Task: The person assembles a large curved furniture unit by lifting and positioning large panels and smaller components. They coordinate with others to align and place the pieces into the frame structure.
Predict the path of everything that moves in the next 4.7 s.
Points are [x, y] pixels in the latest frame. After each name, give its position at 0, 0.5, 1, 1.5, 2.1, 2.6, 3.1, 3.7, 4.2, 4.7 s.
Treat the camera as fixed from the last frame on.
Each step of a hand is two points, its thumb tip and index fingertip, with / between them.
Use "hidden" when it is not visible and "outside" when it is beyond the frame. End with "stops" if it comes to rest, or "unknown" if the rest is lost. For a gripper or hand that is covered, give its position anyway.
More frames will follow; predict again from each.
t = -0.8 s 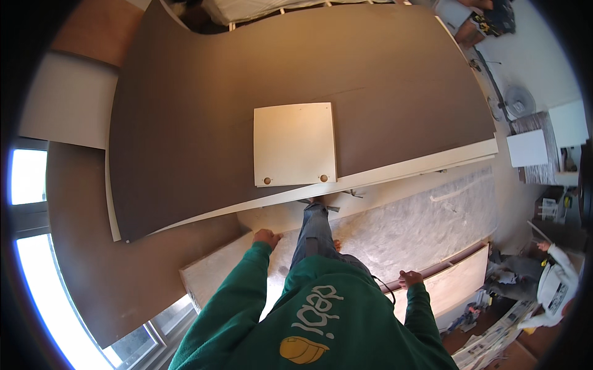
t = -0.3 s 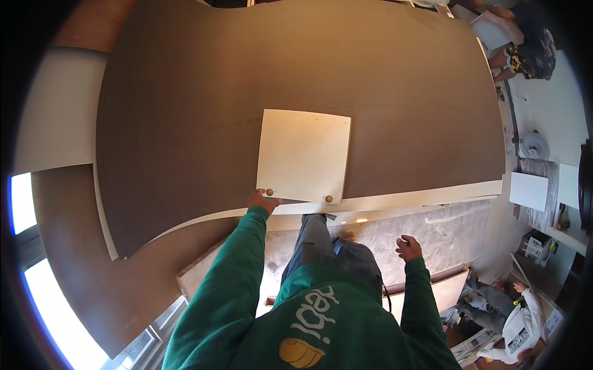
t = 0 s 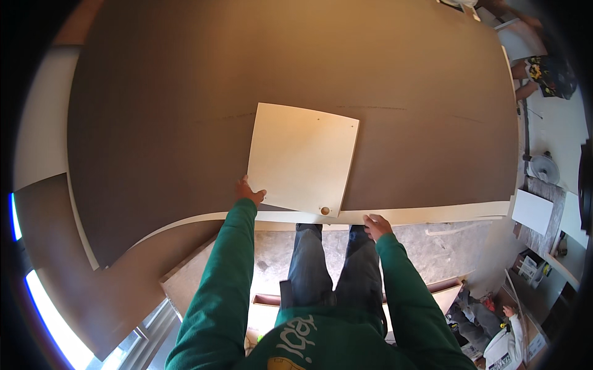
left hand: [263, 191]/[245, 177] [269, 190]/[245, 182] [137, 202]/[134, 204] unknown
right hand: [365, 218]/[370, 216] [337, 196]/[342, 192] [393, 216]/[395, 222] [391, 230]/[392, 239] [278, 203]/[290, 203] [328, 247]/[335, 252] [337, 209]/[339, 212] [176, 155]/[192, 143] [110, 146]/[122, 125] unknown

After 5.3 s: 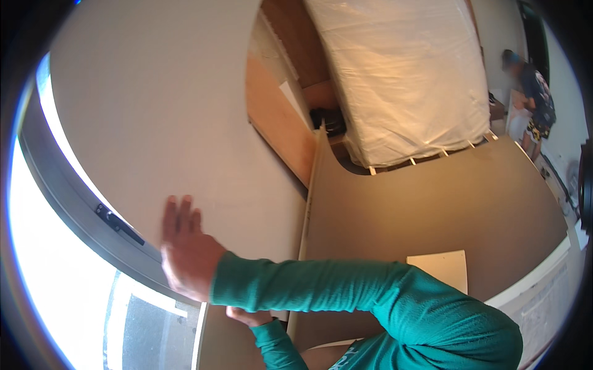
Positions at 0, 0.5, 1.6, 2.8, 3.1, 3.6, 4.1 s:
large pale grey laminate sheet: [176, 139] [189, 211] [161, 339] [145, 318] [138, 329] [116, 304] [72, 323]
left hand: [243, 286]/[244, 286] [195, 348]/[202, 347] unknown
right hand: [178, 252]/[179, 204] [117, 288]/[86, 255] [345, 327]/[345, 326] [284, 358]/[287, 325] [271, 360]/[275, 320] [252, 355]/[249, 319] [107, 147]/[116, 131]

